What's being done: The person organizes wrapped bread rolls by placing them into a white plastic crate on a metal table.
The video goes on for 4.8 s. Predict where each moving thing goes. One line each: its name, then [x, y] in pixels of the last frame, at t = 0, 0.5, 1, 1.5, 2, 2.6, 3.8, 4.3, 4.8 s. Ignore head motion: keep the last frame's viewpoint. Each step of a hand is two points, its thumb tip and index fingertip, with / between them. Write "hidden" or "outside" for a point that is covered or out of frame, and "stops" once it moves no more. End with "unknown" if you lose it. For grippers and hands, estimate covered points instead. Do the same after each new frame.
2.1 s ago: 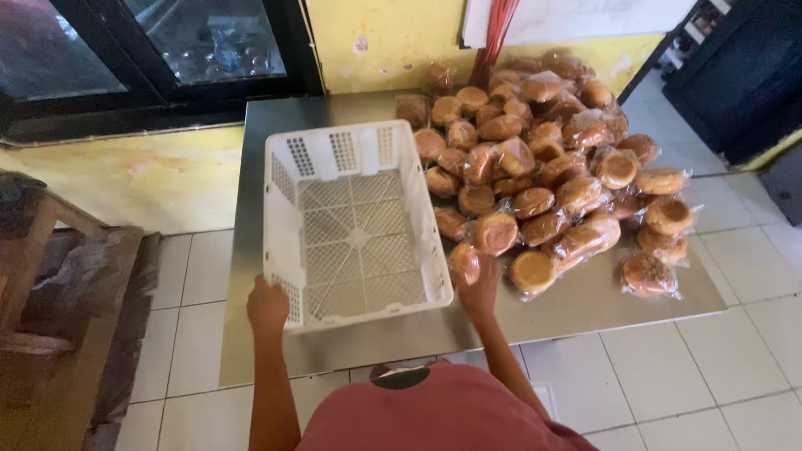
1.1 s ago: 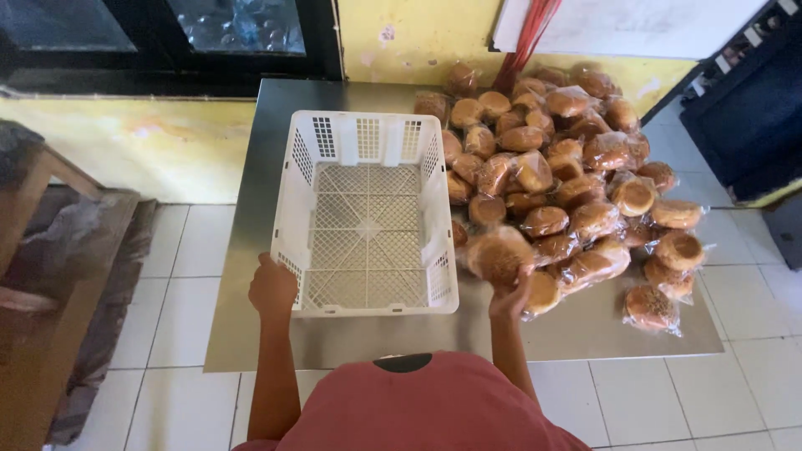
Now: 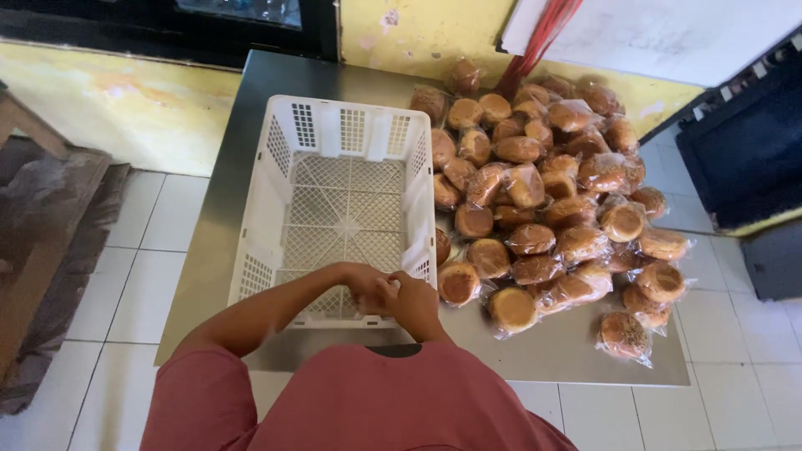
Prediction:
white plastic crate: [342, 215] [342, 215] [334, 208] [320, 208] stops
wrapped bread roll: [386, 296] [378, 308] [388, 295] [380, 293] [384, 289] [387, 288] [372, 304] stops
wrapped seeded bread roll: [457, 283] [457, 283] [457, 283] [457, 283] [457, 287] [448, 280] [371, 290] [367, 286] [375, 277]
left hand: [375, 310]/[395, 307] [397, 310]/[386, 313] [394, 297]/[381, 286] [368, 298]/[375, 281] [392, 308]/[389, 305] [396, 297]/[382, 276] [355, 259]/[362, 257] [353, 250]/[359, 262] [344, 245]/[358, 256]
right hand: [378, 282]/[392, 280] [384, 272]/[386, 279] [411, 260]/[408, 266] [429, 242]/[421, 251] [429, 280]/[445, 258] [421, 280]/[457, 260] [416, 267]/[407, 257] [405, 273]/[401, 272] [419, 262]/[412, 267]

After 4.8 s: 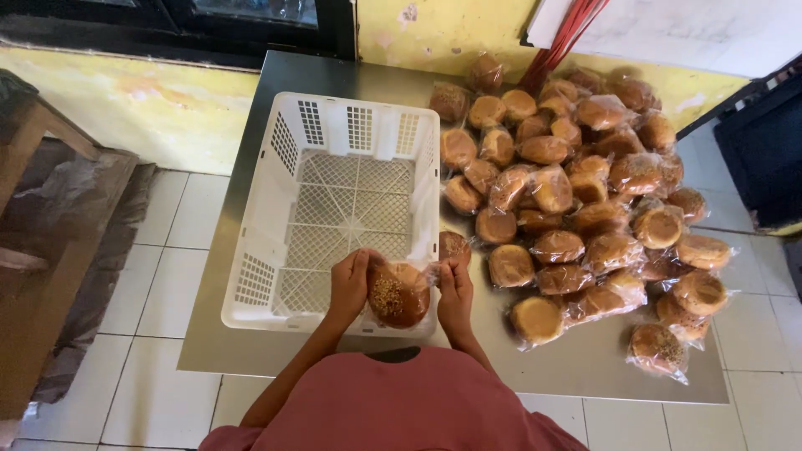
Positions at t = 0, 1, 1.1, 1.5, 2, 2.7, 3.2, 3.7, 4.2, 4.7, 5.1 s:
wrapped seeded bread roll: [399, 293] [382, 290] [380, 291] [367, 288] [388, 285] [391, 292] [415, 258] [396, 238] [369, 210] [370, 215] [365, 231]
left hand: [365, 252]/[380, 262] [355, 257]/[362, 258] [356, 260]/[362, 262] [332, 261]/[339, 260] [347, 259]/[354, 256] [359, 260]/[353, 252] [378, 265]/[386, 260] [365, 257]/[371, 245] [344, 241]/[347, 239] [343, 242]/[343, 242] [344, 254]/[329, 252]
right hand: [443, 268]/[435, 273] [421, 275]/[412, 272] [419, 274]/[410, 272] [419, 268]/[407, 268] [445, 259]/[433, 258] [445, 263]/[433, 260] [474, 239]/[461, 238] [461, 226]/[444, 227] [408, 239]/[415, 220] [423, 237]/[426, 235] [430, 234]/[445, 237]

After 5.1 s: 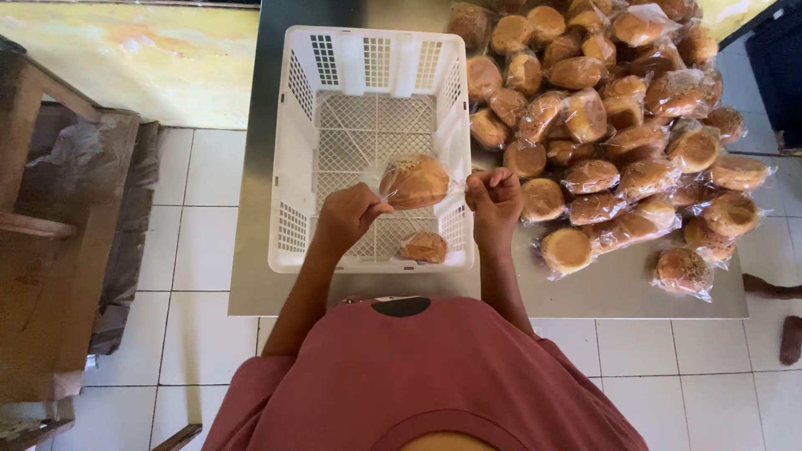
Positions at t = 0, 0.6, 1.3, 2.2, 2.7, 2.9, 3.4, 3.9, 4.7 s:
wrapped seeded bread roll: [415, 182] [417, 201] [413, 213] [423, 214] [427, 207] [427, 209] hidden hidden hidden
wrapped brown bread roll: [487, 187] [487, 187] [487, 187] [487, 187] [487, 175] [502, 177] [472, 181] [433, 176] [420, 201]
left hand: [390, 206]/[373, 204] [405, 192]/[407, 189] [405, 223]/[394, 221] [414, 228]/[409, 199] [423, 234]/[403, 197] [417, 226]/[409, 205] [452, 213]/[445, 171] [411, 194]/[402, 163] [398, 179]/[403, 175]
right hand: [473, 179]/[490, 181] [429, 211]/[436, 179] [423, 222]/[417, 206] [493, 182]/[501, 175] [474, 181]/[492, 162] [483, 185]/[519, 170] [444, 197]/[498, 174] [451, 205]/[493, 155] [463, 182]/[457, 181]

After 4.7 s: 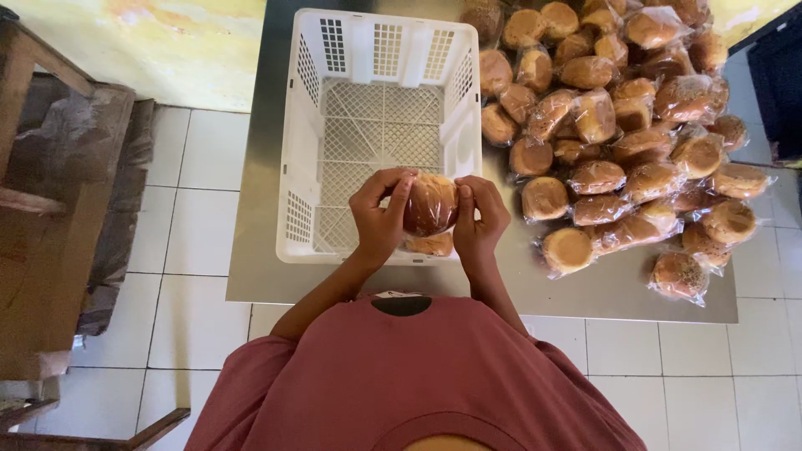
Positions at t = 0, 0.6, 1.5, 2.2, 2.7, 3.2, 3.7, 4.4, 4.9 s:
wrapped brown bread roll: [429, 204] [398, 181] [442, 220] [434, 212] [417, 262] [410, 260] [409, 219] stops
left hand: [404, 178]/[409, 174] [340, 166]/[352, 164] [427, 207]/[430, 186] [366, 184]/[393, 175] [432, 222]/[438, 215] [396, 219]/[410, 218] [378, 195]/[390, 192] [382, 185]/[392, 187] [370, 185]/[387, 188]
right hand: [470, 185]/[464, 183] [456, 196]/[452, 187] [483, 180]/[490, 175] [483, 187]/[475, 184] [448, 188]/[444, 185] [418, 249]/[406, 232] [445, 191]/[443, 216] [439, 185]/[443, 193] [444, 188]/[445, 194]

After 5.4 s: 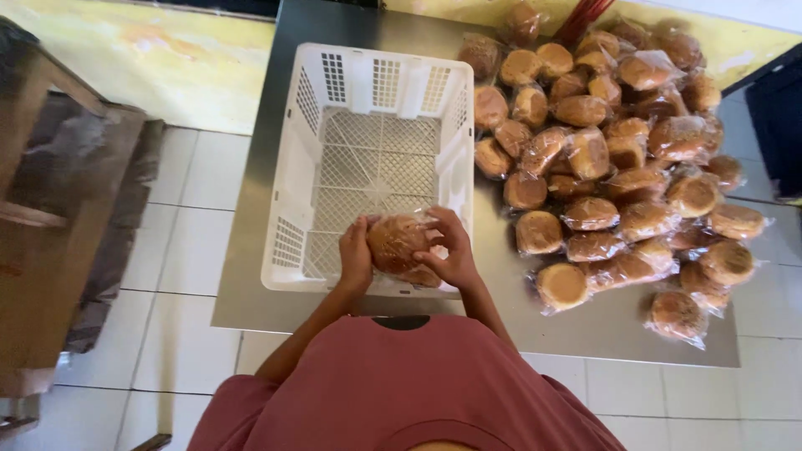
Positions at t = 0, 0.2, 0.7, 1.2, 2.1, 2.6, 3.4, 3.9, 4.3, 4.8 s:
wrapped brown bread roll: [399, 243] [395, 240] [396, 236] [412, 204] [422, 214] stops
wrapped seeded bread roll: [590, 213] [590, 213] [590, 213] [590, 213] [590, 213] [590, 213] [592, 212] [587, 212] [580, 205] [572, 207]
left hand: [358, 219]/[378, 221] [354, 218]/[372, 220] [376, 195]/[384, 210] [401, 179]/[407, 191] [430, 218]/[406, 201] [411, 203]/[398, 195] [379, 244]/[373, 238] [375, 220]/[362, 212] stops
right hand: [414, 255]/[427, 217] [406, 271]/[413, 232] [411, 252]/[411, 217] [426, 214]/[418, 177] [419, 234]/[426, 199] [534, 174]/[566, 167] [572, 209]/[615, 202] [561, 210]/[592, 203] [566, 206]/[572, 205] [565, 211]/[573, 217]

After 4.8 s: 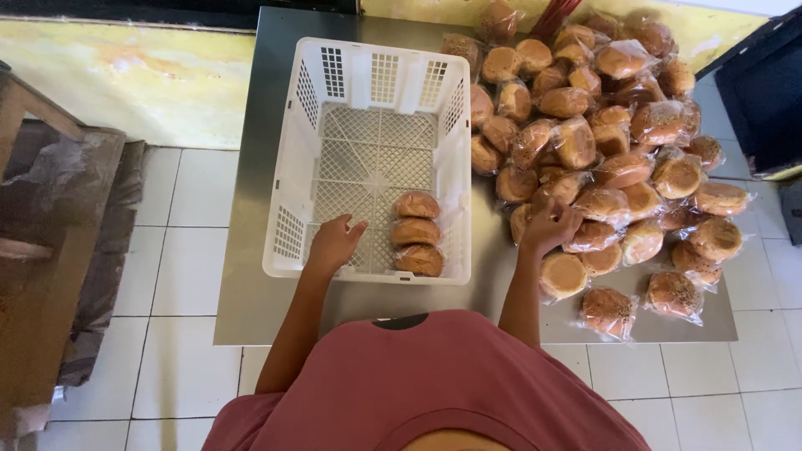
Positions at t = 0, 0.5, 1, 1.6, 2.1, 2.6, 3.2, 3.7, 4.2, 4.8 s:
wrapped seeded bread roll: [558, 194] [503, 186] [395, 220] [393, 222] [389, 223] [392, 224] [388, 197] [410, 222] [399, 234] [393, 229]
left hand: [366, 222]/[350, 219] [373, 218]/[367, 208] [362, 194]/[377, 198] [358, 198]/[356, 188] [354, 196]/[356, 184] [353, 198]/[362, 205] [338, 198]/[357, 196] [378, 225]/[394, 201] [378, 203]/[388, 210] [361, 199]/[365, 204]
right hand: [550, 200]/[558, 206] [551, 194]/[553, 192] [431, 195]/[429, 191] [423, 205]/[422, 201] [418, 207]/[420, 210] [425, 206]/[421, 208] [421, 202]/[416, 203] [435, 196]/[425, 198] [425, 204]/[418, 207] [425, 206]/[420, 205]

